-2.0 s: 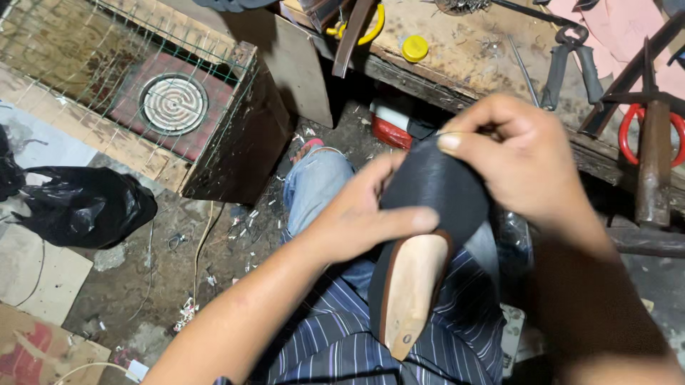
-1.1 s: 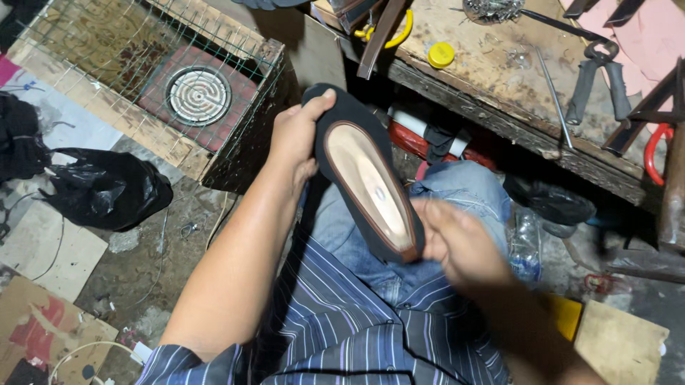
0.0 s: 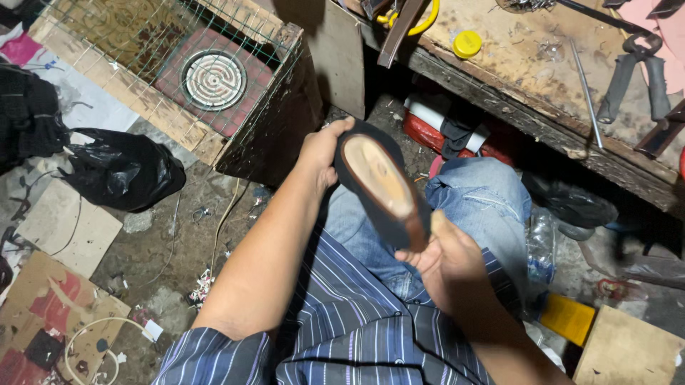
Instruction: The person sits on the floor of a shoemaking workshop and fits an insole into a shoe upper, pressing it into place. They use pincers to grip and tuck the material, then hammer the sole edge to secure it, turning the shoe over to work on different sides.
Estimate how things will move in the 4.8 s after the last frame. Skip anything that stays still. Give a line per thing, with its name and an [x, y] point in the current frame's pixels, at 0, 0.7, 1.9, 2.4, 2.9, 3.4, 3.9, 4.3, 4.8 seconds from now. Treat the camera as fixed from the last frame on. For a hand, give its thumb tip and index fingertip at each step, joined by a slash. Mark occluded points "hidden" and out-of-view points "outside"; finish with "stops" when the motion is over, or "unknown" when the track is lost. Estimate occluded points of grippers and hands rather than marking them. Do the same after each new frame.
black shoe upper on wooden last with pink insole: [382, 186] [377, 182] [420, 180] [472, 217] [457, 227] [457, 214] [454, 202] [409, 138] [394, 132]
grey-handled pincers: [638, 73] [638, 73] [638, 73] [638, 73] [638, 73] [638, 73] [638, 73] [644, 74] outside
left hand: [350, 121]/[356, 130] [338, 119]/[348, 127] [457, 241]/[439, 182] [474, 230]/[478, 146] [480, 218]/[485, 195] [481, 199]/[501, 177] [459, 193]/[476, 157] [416, 139]/[418, 104] [401, 128]/[404, 93]
right hand: [436, 219]/[412, 221] [428, 237]/[422, 238] [448, 226]/[493, 169] [500, 216]/[546, 168] [500, 173]/[491, 177] [510, 154]/[499, 156] [558, 187]/[555, 173] [604, 106]/[621, 104] outside

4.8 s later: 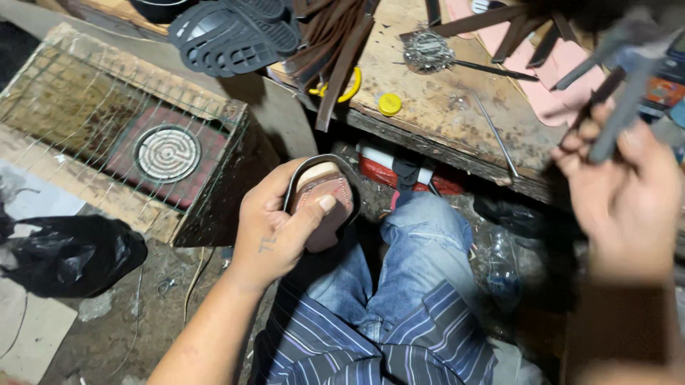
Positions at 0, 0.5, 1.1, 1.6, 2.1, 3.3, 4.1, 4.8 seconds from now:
black shoe upper on wooden last with pink insole: [323, 203] [336, 213] [338, 215] [341, 216] [361, 234] [378, 232] [315, 183] [319, 216]
grey-handled pincers: [621, 80] [435, 269] [438, 273] [436, 276] [428, 285] [434, 262] [334, 194] [343, 253]
left hand: [328, 200]/[327, 169] [340, 222]/[338, 187] unknown
right hand: [635, 139]/[606, 127] [440, 268]/[404, 239] [433, 274]/[400, 240] [433, 283]/[400, 247] [423, 314]/[400, 266] [415, 276]/[434, 261] [334, 217]/[355, 196] [342, 262]/[354, 238]

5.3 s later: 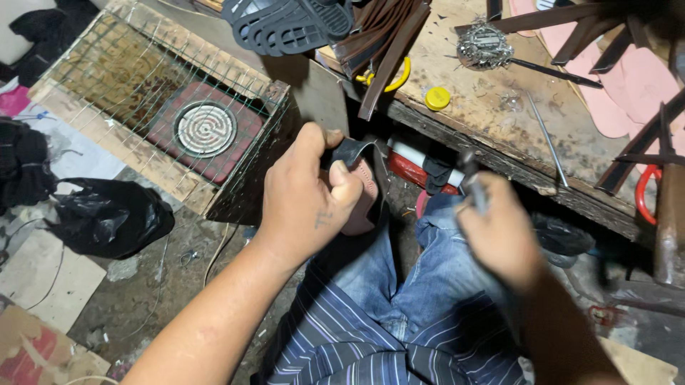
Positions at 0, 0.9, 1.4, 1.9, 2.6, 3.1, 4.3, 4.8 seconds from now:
black shoe upper on wooden last with pink insole: [359, 187] [381, 175] [434, 277] [434, 274] [432, 272] [438, 269] [435, 224] [433, 219]
grey-handled pincers: [473, 187] [557, 140] [557, 140] [557, 140] [557, 140] [557, 140] [552, 135] [666, 140]
wooden-handled hammer: [671, 212] [677, 211] [684, 272] [558, 268] [558, 287] [675, 210] outside outside
thin metal rod: [548, 140] [548, 140] [548, 140] [548, 140] [548, 140] [548, 140] [567, 142] [557, 116]
left hand: [341, 164]/[332, 141] [379, 166]/[371, 138] [474, 238]/[483, 209] [478, 235]/[483, 219] [463, 242]/[473, 232] [466, 248]/[470, 228] [448, 247]/[451, 207] [443, 238]/[449, 202]
right hand: [463, 209]/[480, 182] [649, 252]/outside [578, 286]/[603, 265] [519, 291]/[535, 290] [518, 297]/[536, 319] [652, 246]/[679, 239] [541, 162]/[580, 132] [611, 193]/[629, 161]

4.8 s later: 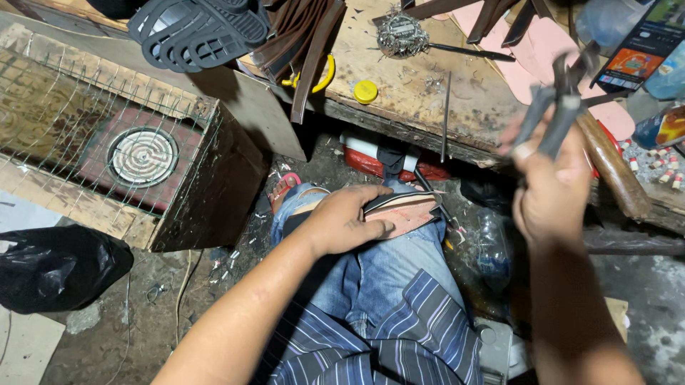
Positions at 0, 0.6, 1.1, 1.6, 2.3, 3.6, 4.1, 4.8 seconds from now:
black shoe upper on wooden last with pink insole: [375, 212] [373, 210] [354, 236] [353, 235] [368, 215] [394, 182] [372, 218] [389, 248]
grey-handled pincers: [557, 104] [492, 152] [436, 276] [431, 265] [413, 245] [478, 265] [484, 204] [432, 326]
left hand: [385, 228]/[388, 192] [384, 221]/[390, 188] [397, 262]/[405, 221] [395, 253]/[401, 215] [379, 229]/[394, 194] [386, 200]/[377, 157] [375, 236]/[371, 199] [383, 295]/[386, 255]
right hand: [524, 159]/[533, 127] [470, 160]/[460, 149] [430, 304]/[433, 284] [422, 277]/[434, 260] [415, 268]/[427, 252] [436, 256]/[455, 237] [444, 214]/[457, 200] [426, 350]/[407, 321]

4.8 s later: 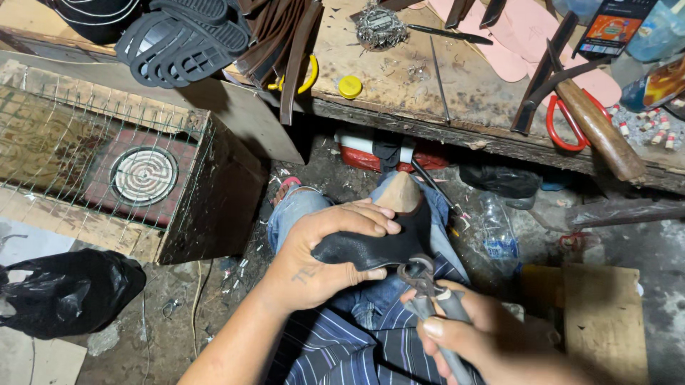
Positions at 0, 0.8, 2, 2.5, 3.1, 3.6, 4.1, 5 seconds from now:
black shoe upper on wooden last with pink insole: [380, 230] [328, 207] [325, 205] [341, 214] [337, 212] [248, 231] [273, 255] [256, 236]
grey-handled pincers: [435, 305] [326, 245] [326, 241] [335, 255] [352, 256] [358, 249] [345, 291] [303, 243]
left hand: [379, 276]/[377, 236] [288, 237]/[278, 215] [289, 242]/[293, 211] [308, 241]/[311, 210] [304, 250]/[301, 209] [244, 240]/[226, 207] [289, 274]/[279, 238] [252, 243]/[242, 204]
right hand: [431, 329]/[411, 304] [329, 255]/[330, 234] [326, 251]/[331, 235] [350, 285]/[352, 261] [331, 267]/[332, 242] [352, 277]/[347, 262] [345, 318]/[315, 275] [298, 259]/[295, 249]

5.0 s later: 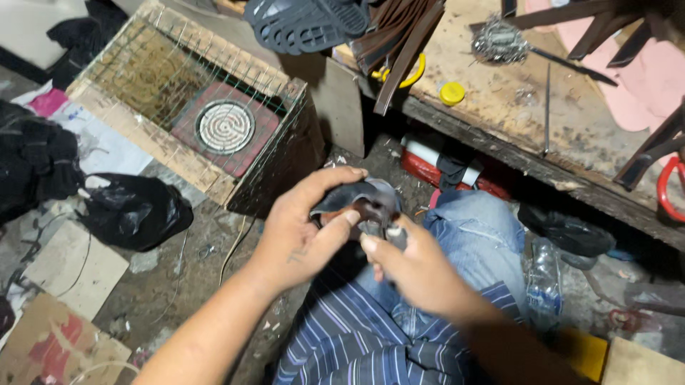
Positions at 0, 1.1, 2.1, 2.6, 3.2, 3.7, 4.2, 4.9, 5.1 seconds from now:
black shoe upper on wooden last with pink insole: [356, 209] [346, 181] [447, 220] [457, 215] [447, 220] [459, 215] [455, 216] [467, 215] [457, 220]
grey-handled pincers: [379, 230] [382, 216] [525, 277] [530, 248] [517, 247] [503, 241] [507, 235] [495, 248] [497, 248]
left hand: [350, 214]/[354, 175] [359, 182]/[340, 151] [506, 253]/[514, 220] [497, 231]/[507, 190] [483, 230]/[506, 202] [479, 230]/[485, 201] [490, 225]/[501, 198] [487, 232]/[500, 196] [487, 225]/[496, 196]
right hand: [372, 243]/[368, 233] [365, 227]/[366, 209] [515, 290]/[513, 272] [510, 248]/[536, 241] [507, 259]/[516, 235] [482, 243]/[510, 235] [497, 251]/[517, 216] [480, 270]/[500, 253] [490, 268]/[491, 246]

